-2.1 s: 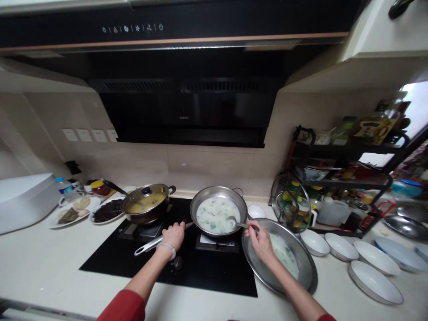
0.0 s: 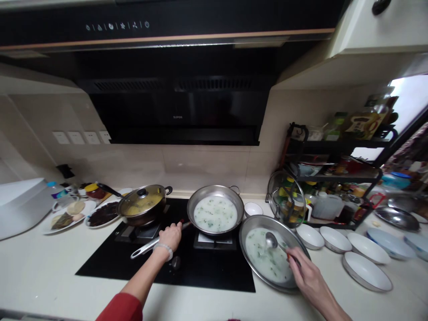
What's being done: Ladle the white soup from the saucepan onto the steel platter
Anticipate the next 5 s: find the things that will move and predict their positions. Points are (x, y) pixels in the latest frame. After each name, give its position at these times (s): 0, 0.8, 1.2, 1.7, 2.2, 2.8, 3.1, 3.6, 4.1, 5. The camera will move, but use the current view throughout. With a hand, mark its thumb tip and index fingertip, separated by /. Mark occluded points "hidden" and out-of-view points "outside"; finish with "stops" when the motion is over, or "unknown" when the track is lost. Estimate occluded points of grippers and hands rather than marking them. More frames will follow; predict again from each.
steel ladle with dark handle: (281, 249) (241, 219) (234, 224) (238, 223) (243, 223) (277, 231) (284, 245) (262, 219) (233, 221) (240, 222)
right hand: (288, 259)/(284, 254) (252, 224)/(250, 221) (242, 226)/(239, 225) (251, 221)/(250, 221) (257, 222)/(258, 221) (294, 232)/(296, 231) (294, 249)/(293, 246) (274, 230)/(271, 225) (240, 222)/(238, 221) (251, 220)/(251, 220)

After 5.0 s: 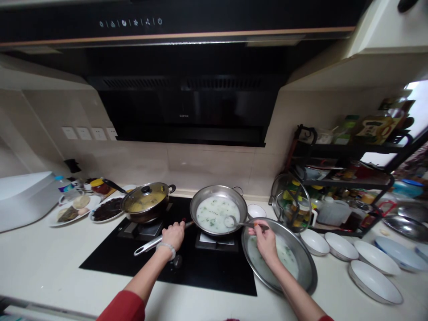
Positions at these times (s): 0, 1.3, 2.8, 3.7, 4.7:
steel ladle with dark handle: (243, 224) (286, 250) (243, 223) (261, 224) (267, 224)
right hand: (255, 222)/(255, 223) (302, 253)/(301, 252) (256, 220)/(256, 221) (279, 226)/(281, 225) (284, 238)/(281, 233)

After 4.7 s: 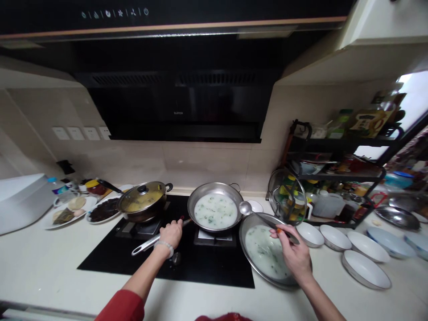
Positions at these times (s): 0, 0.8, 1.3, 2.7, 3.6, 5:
steel ladle with dark handle: (263, 219) (237, 221) (240, 221) (271, 221) (240, 218) (285, 235)
right hand: (279, 232)/(276, 227) (249, 220)/(249, 220) (254, 219)/(255, 219) (289, 231)/(286, 227) (252, 216)/(252, 217) (301, 238)/(302, 238)

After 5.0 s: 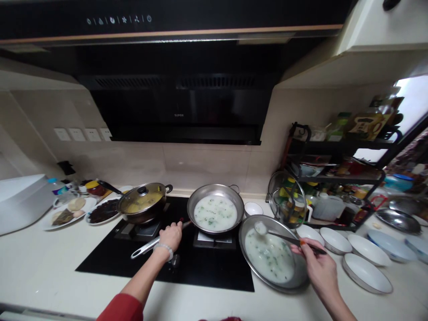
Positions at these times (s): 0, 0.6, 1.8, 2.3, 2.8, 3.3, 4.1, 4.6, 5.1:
steel ladle with dark handle: (284, 237) (278, 230) (245, 218) (245, 219) (265, 224) (286, 249) (247, 218) (239, 219) (244, 218)
right hand: (301, 241)/(301, 240) (290, 244)/(287, 238) (255, 216)/(256, 217) (259, 219)/(260, 218) (282, 226)/(284, 225) (298, 256)/(297, 253) (260, 219)/(258, 218) (249, 217)/(249, 218) (255, 218)/(256, 218)

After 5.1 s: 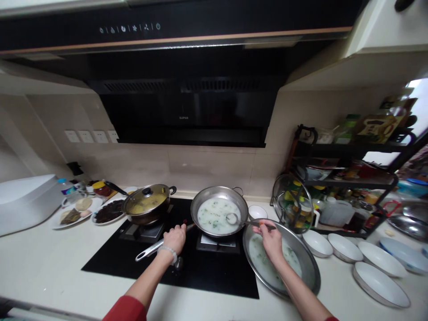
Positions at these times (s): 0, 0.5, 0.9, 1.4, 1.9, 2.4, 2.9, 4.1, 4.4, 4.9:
steel ladle with dark handle: (248, 222) (252, 222) (275, 227) (291, 253) (276, 226) (239, 226) (244, 225) (248, 227) (250, 226) (266, 227)
right hand: (260, 222)/(261, 222) (267, 221)/(269, 221) (295, 229)/(297, 228) (303, 263)/(299, 259) (296, 233)/(295, 231) (248, 225)/(246, 225) (258, 223)/(258, 223) (264, 224)/(266, 226) (265, 224)/(266, 225) (285, 229)/(287, 228)

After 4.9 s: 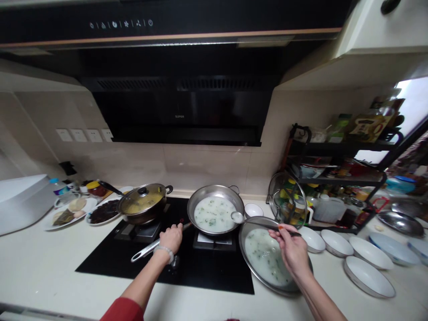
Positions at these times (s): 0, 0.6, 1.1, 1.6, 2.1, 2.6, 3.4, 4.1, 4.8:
steel ladle with dark handle: (261, 225) (289, 250) (263, 223) (236, 222) (241, 221) (248, 223) (287, 247) (248, 219) (242, 222)
right hand: (279, 226)/(281, 225) (299, 269)/(295, 262) (281, 228)/(281, 227) (246, 221)/(244, 221) (255, 221)/(256, 220) (264, 222)/(265, 222) (294, 266)/(293, 259) (261, 224)/(259, 222) (254, 220)/(254, 220)

